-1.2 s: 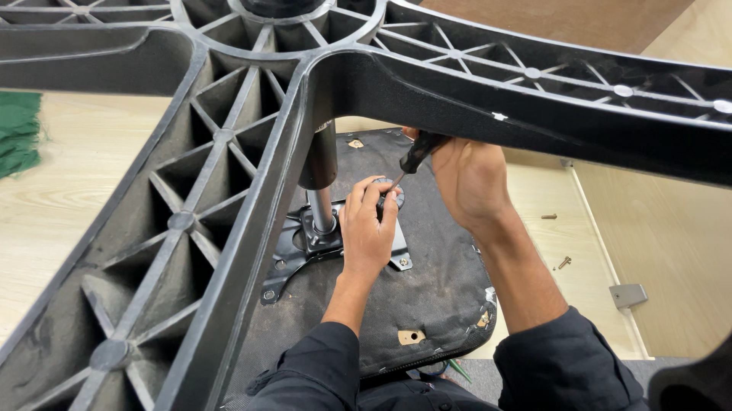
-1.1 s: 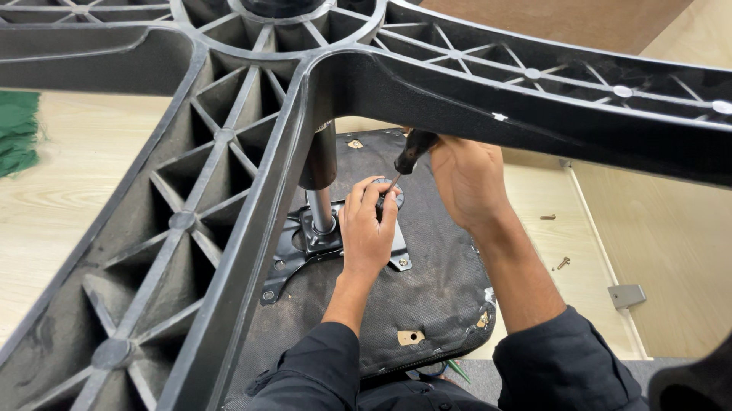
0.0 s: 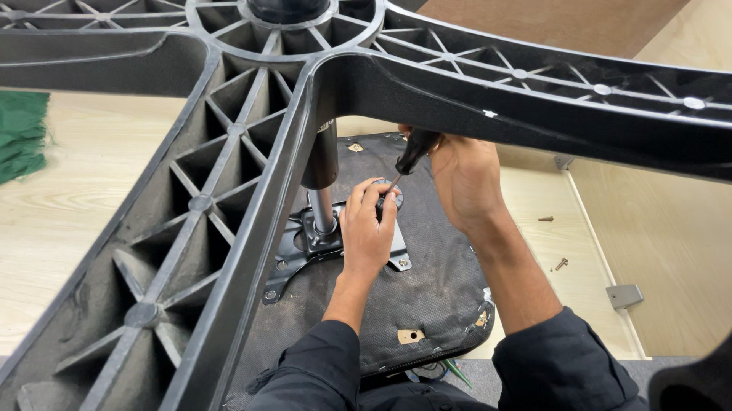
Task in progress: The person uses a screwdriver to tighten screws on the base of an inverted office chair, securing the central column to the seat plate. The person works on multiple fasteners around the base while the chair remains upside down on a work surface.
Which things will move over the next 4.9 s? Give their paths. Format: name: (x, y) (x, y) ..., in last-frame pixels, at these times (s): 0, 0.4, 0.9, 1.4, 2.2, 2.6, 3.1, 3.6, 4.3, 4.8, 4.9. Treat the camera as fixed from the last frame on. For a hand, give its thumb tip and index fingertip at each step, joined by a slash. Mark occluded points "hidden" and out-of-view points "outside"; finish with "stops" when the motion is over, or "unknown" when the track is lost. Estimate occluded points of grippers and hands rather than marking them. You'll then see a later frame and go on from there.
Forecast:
black-handled screwdriver: (409, 160) (414, 162) (416, 164) (458, 154) (415, 202) (414, 198) (405, 200) (404, 197) (396, 198) (416, 204) (420, 205)
black office chair: (326, 234) (326, 234) (326, 234) (326, 234) (343, 235) (350, 230) (336, 236) (336, 239) (332, 223) (332, 214) (329, 212)
left hand: (393, 196)/(392, 191) (395, 199)/(393, 192) (396, 198)/(392, 191) (403, 208)/(370, 181) (374, 266)/(323, 244) (399, 275)/(332, 249) (407, 263)/(332, 251) (397, 267)/(331, 245) (366, 263)/(315, 224) (344, 253)/(304, 206) (341, 249)/(301, 205)
right hand: (448, 113)/(418, 116) (452, 110)/(419, 124) (436, 119)/(418, 130) (426, 155)/(434, 158) (390, 222)/(389, 174) (389, 216)/(391, 176) (379, 218)/(383, 177) (382, 219)/(388, 177) (371, 222)/(392, 185) (357, 222)/(385, 190) (353, 224)/(387, 221)

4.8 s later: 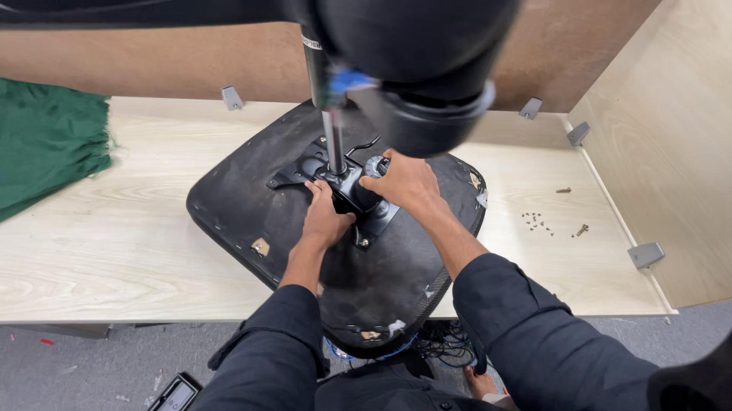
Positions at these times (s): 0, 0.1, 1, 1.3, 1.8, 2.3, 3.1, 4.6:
black-handled screwdriver: (419, 169) (422, 171) (450, 183) (446, 196) (462, 257) (467, 238) (455, 216) (450, 216)
black office chair: (339, 176) (337, 175) (315, 170) (312, 174) (294, 182) (284, 186) (295, 181) (295, 181)
left hand: (353, 219)/(315, 177) (350, 216)/(313, 176) (354, 213)/(303, 191) (345, 215)/(296, 192) (343, 212)/(278, 209) (417, 243)/(414, 228) (439, 267)/(432, 247) (435, 259)/(428, 254)
right hand: (362, 183)/(389, 155) (359, 186)/(392, 186) (425, 204)/(453, 184) (421, 218)/(454, 199) (402, 260)/(434, 245) (421, 215)/(430, 216) (476, 162)/(465, 183) (456, 182)/(465, 197)

